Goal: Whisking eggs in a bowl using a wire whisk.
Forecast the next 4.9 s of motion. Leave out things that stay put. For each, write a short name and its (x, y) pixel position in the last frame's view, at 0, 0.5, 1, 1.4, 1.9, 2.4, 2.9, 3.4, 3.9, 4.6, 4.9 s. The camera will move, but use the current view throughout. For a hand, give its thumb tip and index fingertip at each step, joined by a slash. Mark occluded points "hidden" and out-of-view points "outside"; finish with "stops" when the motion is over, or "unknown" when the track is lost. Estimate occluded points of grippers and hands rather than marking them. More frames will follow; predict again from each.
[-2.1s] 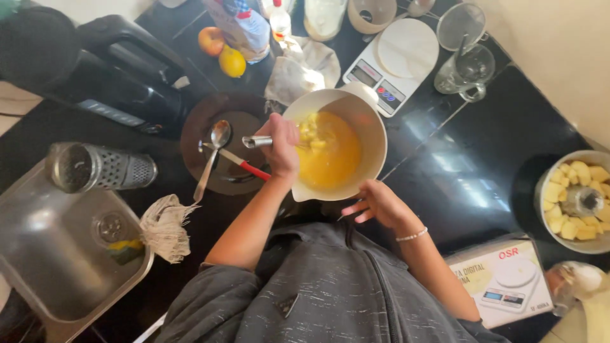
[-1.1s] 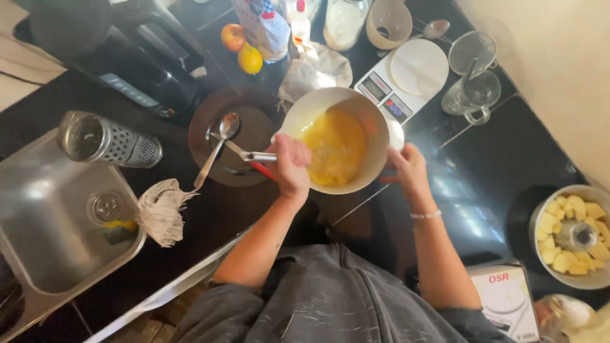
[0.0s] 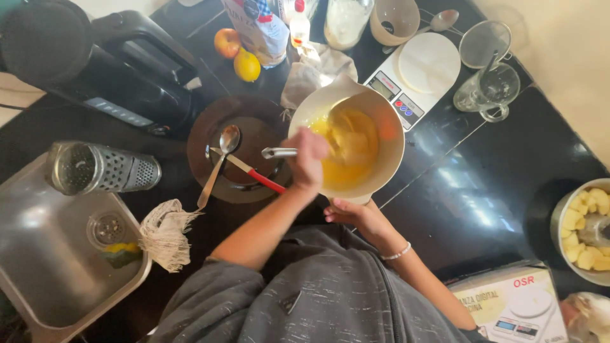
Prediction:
wire whisk: (309, 151) (297, 135) (311, 137) (306, 127) (294, 135) (312, 137) (310, 130) (304, 128) (311, 130) (311, 129) (307, 126)
left hand: (303, 130)/(316, 158) (278, 108)/(297, 134) (307, 111)/(314, 145) (318, 106)/(317, 132) (279, 107)/(295, 139) (308, 109)/(312, 145) (303, 100)/(311, 129) (309, 95)/(314, 131) (305, 99)/(309, 134) (314, 101)/(314, 137) (321, 89)/(313, 125)
right hand: (332, 198)/(332, 199) (333, 199)/(334, 201) (335, 200)/(335, 200) (334, 197)/(334, 197) (334, 198)/(334, 198) (332, 199)/(333, 200) (337, 198)/(337, 197) (341, 202)/(340, 200) stops

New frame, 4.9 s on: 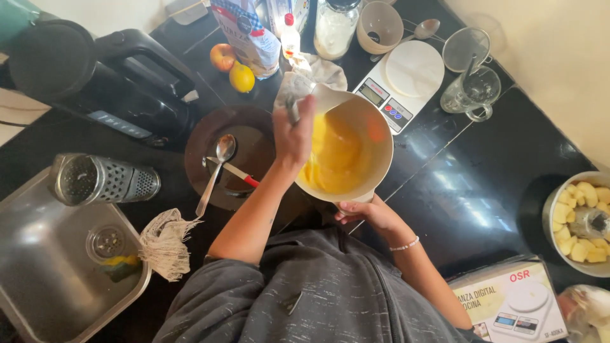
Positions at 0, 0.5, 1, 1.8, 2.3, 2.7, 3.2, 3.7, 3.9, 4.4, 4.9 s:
white mixing bowl: (339, 146) (338, 144) (352, 142) (357, 138) (356, 138) (356, 136) (351, 147) (357, 146) (359, 146) (358, 146) (355, 142)
wire whisk: (299, 129) (302, 138) (301, 140) (412, 162) (381, 175) (404, 161) (390, 185) (372, 185) (376, 180) (398, 174) (402, 177)
left hand: (311, 94)/(305, 128) (295, 113)/(305, 146) (301, 111)/(304, 142) (304, 123)/(289, 99) (307, 121)/(300, 111) (304, 125)/(297, 115) (291, 118)/(284, 108) (307, 128)/(312, 109) (303, 134)/(304, 117) (299, 113)/(299, 100) (298, 127)/(305, 107)
right hand: (339, 204)/(339, 203) (340, 204)/(340, 202) (384, 191)/(387, 186) (441, 166)/(421, 160) (401, 181)/(385, 176) (427, 175)/(410, 166) (417, 191)/(397, 186) (396, 195)/(379, 190) (388, 193)/(375, 190) (416, 190)/(400, 182) (423, 185)/(404, 180)

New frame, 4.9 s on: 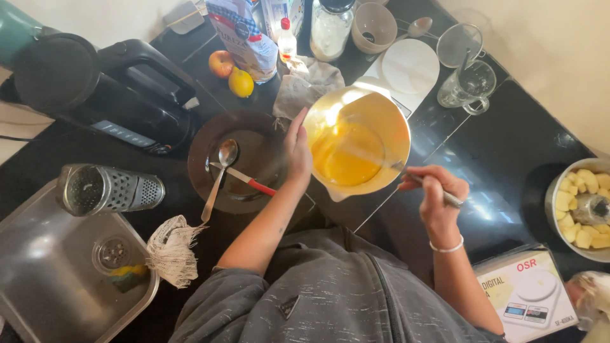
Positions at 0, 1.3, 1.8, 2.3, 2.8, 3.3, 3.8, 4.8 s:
wire whisk: (405, 172) (371, 186) (367, 186) (383, 174) (394, 166) (394, 177) (373, 183) (376, 176)
left hand: (299, 129)/(305, 109) (284, 113)/(279, 100) (310, 102)/(309, 88) (304, 147)/(291, 125) (294, 101)/(284, 85) (302, 107)/(301, 105) (283, 124)/(276, 118) (303, 124)/(296, 124)
right hand: (427, 179)/(407, 175) (396, 198)/(379, 197) (383, 197)/(369, 196) (387, 189)/(378, 185) (405, 181)/(392, 176) (414, 180)/(392, 179) (397, 193)/(381, 194) (382, 188)/(376, 188)

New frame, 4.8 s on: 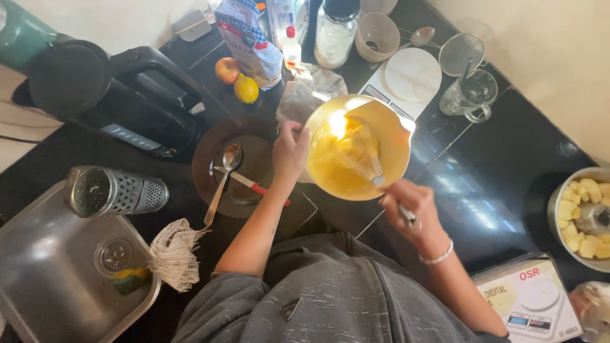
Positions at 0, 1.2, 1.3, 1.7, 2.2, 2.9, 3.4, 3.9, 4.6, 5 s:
white mixing bowl: (356, 147) (351, 138) (350, 136) (348, 137) (346, 131) stops
wire whisk: (379, 181) (391, 174) (389, 186) (415, 166) (415, 175) (385, 171) (412, 166) (408, 190) (410, 171) (386, 185)
left hand: (307, 129)/(300, 129) (313, 124)/(315, 104) (311, 121)/(313, 102) (310, 122)/(311, 103) (304, 117)/(304, 99) stops
right hand: (385, 194)/(379, 194) (418, 183)/(397, 180) (417, 192)/(395, 190) (438, 181)/(419, 171) (450, 181)/(429, 174) (410, 184)/(392, 179) (444, 188)/(427, 177) (439, 195)/(417, 190) (435, 191)/(420, 180) (412, 199)/(395, 193)

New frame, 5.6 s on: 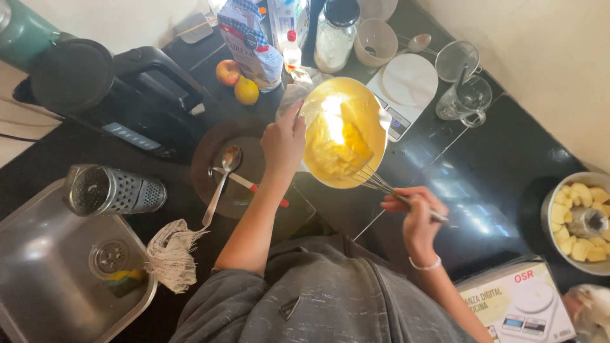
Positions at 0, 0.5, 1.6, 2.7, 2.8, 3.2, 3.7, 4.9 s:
white mixing bowl: (343, 133) (346, 135) (345, 135) (344, 134) (345, 137) (349, 145) (347, 145) (349, 137)
wire whisk: (387, 189) (400, 185) (416, 174) (385, 191) (380, 194) (382, 199) (387, 173) (374, 176)
left hand: (303, 121)/(301, 103) (305, 121)/(305, 104) (304, 123)/(304, 104) (305, 121)/(304, 102) (307, 122)/(307, 103) (311, 131)/(308, 113) (312, 135)/(305, 118) (310, 127)/(304, 112)
right hand: (414, 200)/(396, 196) (417, 192)/(401, 185) (452, 193)/(434, 187) (410, 199)/(393, 195) (396, 206)/(385, 197) (387, 217)/(391, 200) (399, 189)/(395, 169) (384, 195)/(382, 178)

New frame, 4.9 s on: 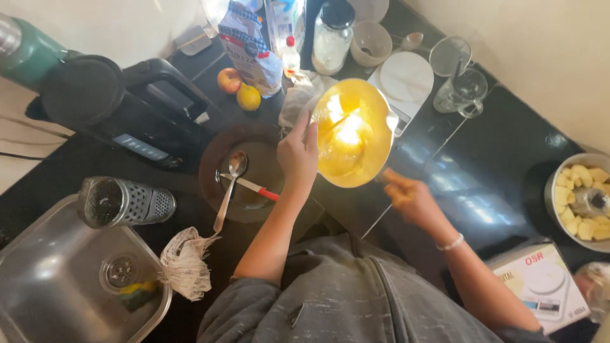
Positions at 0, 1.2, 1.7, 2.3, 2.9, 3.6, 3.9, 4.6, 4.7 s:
white mixing bowl: (353, 132) (345, 126) (347, 126) (347, 126) (346, 126) stops
wire whisk: (379, 170) (366, 178) (381, 155) (379, 160) (374, 164) (365, 172) (369, 171) (378, 159) (364, 180)
right hand: (390, 188)/(387, 171) (381, 191)/(370, 176) (392, 173)/(388, 155) (388, 175)/(384, 160) (386, 179)/(381, 164) (385, 185)/(375, 171) (386, 183)/(375, 169) (385, 173)/(378, 154) (377, 190)/(365, 175)

